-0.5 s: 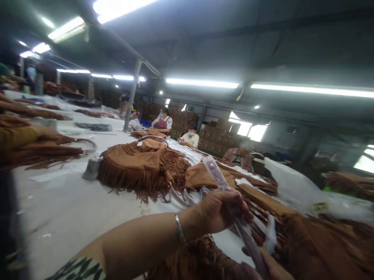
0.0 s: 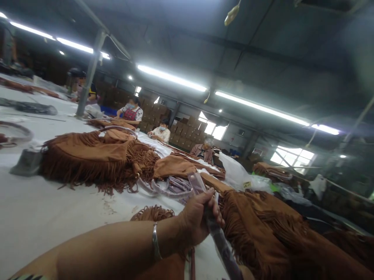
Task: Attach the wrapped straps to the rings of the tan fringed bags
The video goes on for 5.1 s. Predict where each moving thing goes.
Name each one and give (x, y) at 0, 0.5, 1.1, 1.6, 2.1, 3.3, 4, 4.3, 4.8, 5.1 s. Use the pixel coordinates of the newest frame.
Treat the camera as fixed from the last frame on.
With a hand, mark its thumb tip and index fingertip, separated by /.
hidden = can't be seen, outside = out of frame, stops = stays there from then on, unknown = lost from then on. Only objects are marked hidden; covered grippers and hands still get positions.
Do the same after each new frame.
tan fringed bag: (161, 261) (161, 261) (161, 261) (161, 261) (161, 261) (145, 274) outside outside outside outside
plastic-wrapped brown strap: (221, 241) (216, 267) (242, 277) outside outside outside outside outside outside outside
left hand: (213, 187)/(210, 205) (231, 226)/(221, 245) outside (246, 261)/outside (218, 226)/(208, 226) (203, 251)/(200, 239) (201, 263)/(198, 256) (206, 258)/(199, 252) (200, 251)/(210, 243) (202, 254)/(207, 246)

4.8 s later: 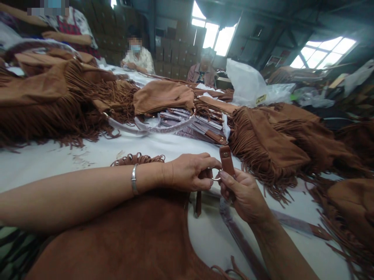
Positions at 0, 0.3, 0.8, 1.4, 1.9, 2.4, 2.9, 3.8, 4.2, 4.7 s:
tan fringed bag: (131, 243) (131, 248) (135, 265) (134, 254) (129, 276) (126, 266) (123, 260) (120, 236) (125, 251) (133, 240)
plastic-wrapped brown strap: (235, 232) (236, 235) (243, 244) (244, 241) (240, 254) (230, 249) (222, 243) (214, 228) (218, 240) (218, 237)
left hand: (208, 182)/(221, 171) (211, 185)/(218, 175) (217, 196)/(226, 182) (217, 204)/(216, 189) (218, 200)/(211, 185) (220, 199)/(200, 181) (218, 204)/(199, 179) (214, 187)/(196, 171) (213, 194)/(209, 179) (202, 199)/(206, 171)
right hand: (220, 172)/(221, 179) (221, 173)/(222, 179) (228, 181)/(227, 185) (224, 182)/(224, 188) (224, 181)/(225, 190) (218, 177)/(220, 187) (214, 181)/(219, 192) (213, 174)/(212, 181) (215, 171)/(219, 183) (220, 168)/(222, 180)

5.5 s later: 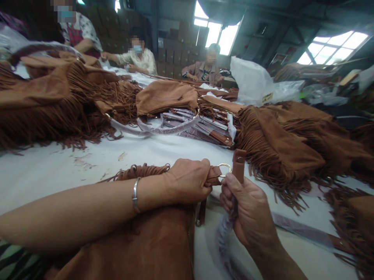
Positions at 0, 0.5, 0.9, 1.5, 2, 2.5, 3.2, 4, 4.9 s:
tan fringed bag: (140, 247) (145, 239) (146, 241) (144, 251) (147, 257) (152, 238) (147, 250) stops
plastic-wrapped brown strap: (223, 245) (227, 240) (229, 242) (231, 252) (233, 255) (230, 242) (224, 250) (230, 256) (230, 255)
left hand: (207, 182)/(203, 175) (225, 193)/(226, 172) (220, 193)/(231, 175) (216, 188)/(220, 177) (223, 194)/(222, 182) (227, 196)/(227, 179) (221, 190)/(216, 185) (224, 198)/(227, 179) (225, 189)/(216, 183)
right hand: (228, 171)/(226, 181) (229, 174)/(229, 186) (231, 173)/(231, 185) (229, 175)/(231, 188) (228, 182)/(231, 190) (237, 171)/(234, 179) (229, 180)/(230, 190) (236, 184)/(234, 192) (233, 175)/(236, 188)

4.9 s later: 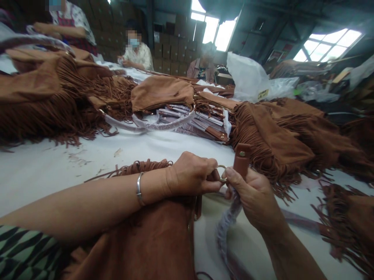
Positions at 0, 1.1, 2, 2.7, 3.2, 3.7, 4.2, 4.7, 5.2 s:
tan fringed bag: (143, 244) (151, 236) (149, 240) (131, 266) outside (147, 247) (143, 260) stops
plastic-wrapped brown strap: (222, 243) (232, 242) (250, 239) (250, 265) (237, 278) (263, 252) (261, 261) (259, 259) (259, 263)
left hand: (219, 182)/(211, 177) (226, 192)/(215, 181) (230, 186)/(213, 180) (232, 208)/(220, 192) (226, 190)/(214, 185) (215, 182)/(211, 181) (213, 190)/(208, 183) (212, 187)/(208, 181) (209, 183)/(207, 182)
right hand: (226, 168)/(229, 181) (229, 171)/(233, 183) (254, 166)/(244, 180) (234, 185)/(230, 187) (231, 177)/(231, 183) (242, 187)/(236, 201) (242, 203)/(249, 220) (244, 197)/(253, 216) (237, 209)/(233, 207)

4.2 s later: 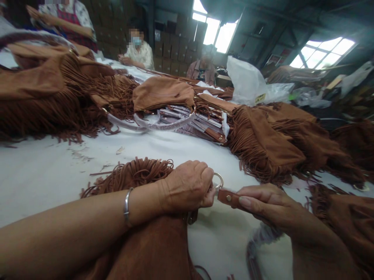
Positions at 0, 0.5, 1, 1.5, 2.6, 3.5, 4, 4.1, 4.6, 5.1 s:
tan fringed bag: (146, 249) (146, 247) (147, 249) (146, 250) (140, 249) (143, 250) (142, 250) (140, 252) (140, 272) (146, 256)
plastic-wrapped brown strap: (252, 249) (251, 247) (250, 250) (253, 252) (240, 244) (238, 248) (236, 246) (235, 245) (240, 257) (242, 247)
left hand: (211, 187)/(207, 181) (210, 184)/(207, 179) (208, 180)/(206, 180) (209, 181)/(205, 179) (209, 180)/(205, 178) (208, 183)/(204, 180) (210, 185)/(204, 180) (210, 185)/(203, 180) (208, 201)/(205, 192) (218, 190)/(207, 186)
right hand: (238, 199)/(243, 214) (239, 193)/(247, 211) (232, 203)/(229, 203) (221, 193)/(221, 196) (221, 179)/(224, 187) (217, 184)/(224, 195) (218, 182)/(223, 191) (218, 180)/(222, 190) (219, 186)/(224, 194) (227, 186)/(216, 173)

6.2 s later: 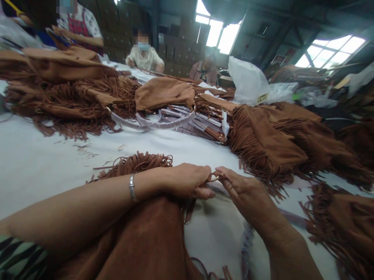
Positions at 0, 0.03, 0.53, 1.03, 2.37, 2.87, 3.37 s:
tan fringed bag: (140, 240) (139, 242) (142, 260) (165, 203) stops
plastic-wrapped brown strap: (247, 245) (248, 246) (251, 249) (235, 203) (262, 168) (239, 165) (257, 171)
left hand: (213, 195)/(209, 183) (214, 194)/(210, 182) (214, 181)/(208, 175) (218, 162)/(220, 152) (262, 175)/(256, 171) (261, 157)/(248, 169) (271, 171)/(253, 178)
right hand: (222, 177)/(215, 172) (222, 177)/(215, 172) (229, 171)/(220, 170) (258, 190)/(253, 198) (292, 159)/(274, 155) (258, 168)/(255, 149) (280, 176)/(269, 185)

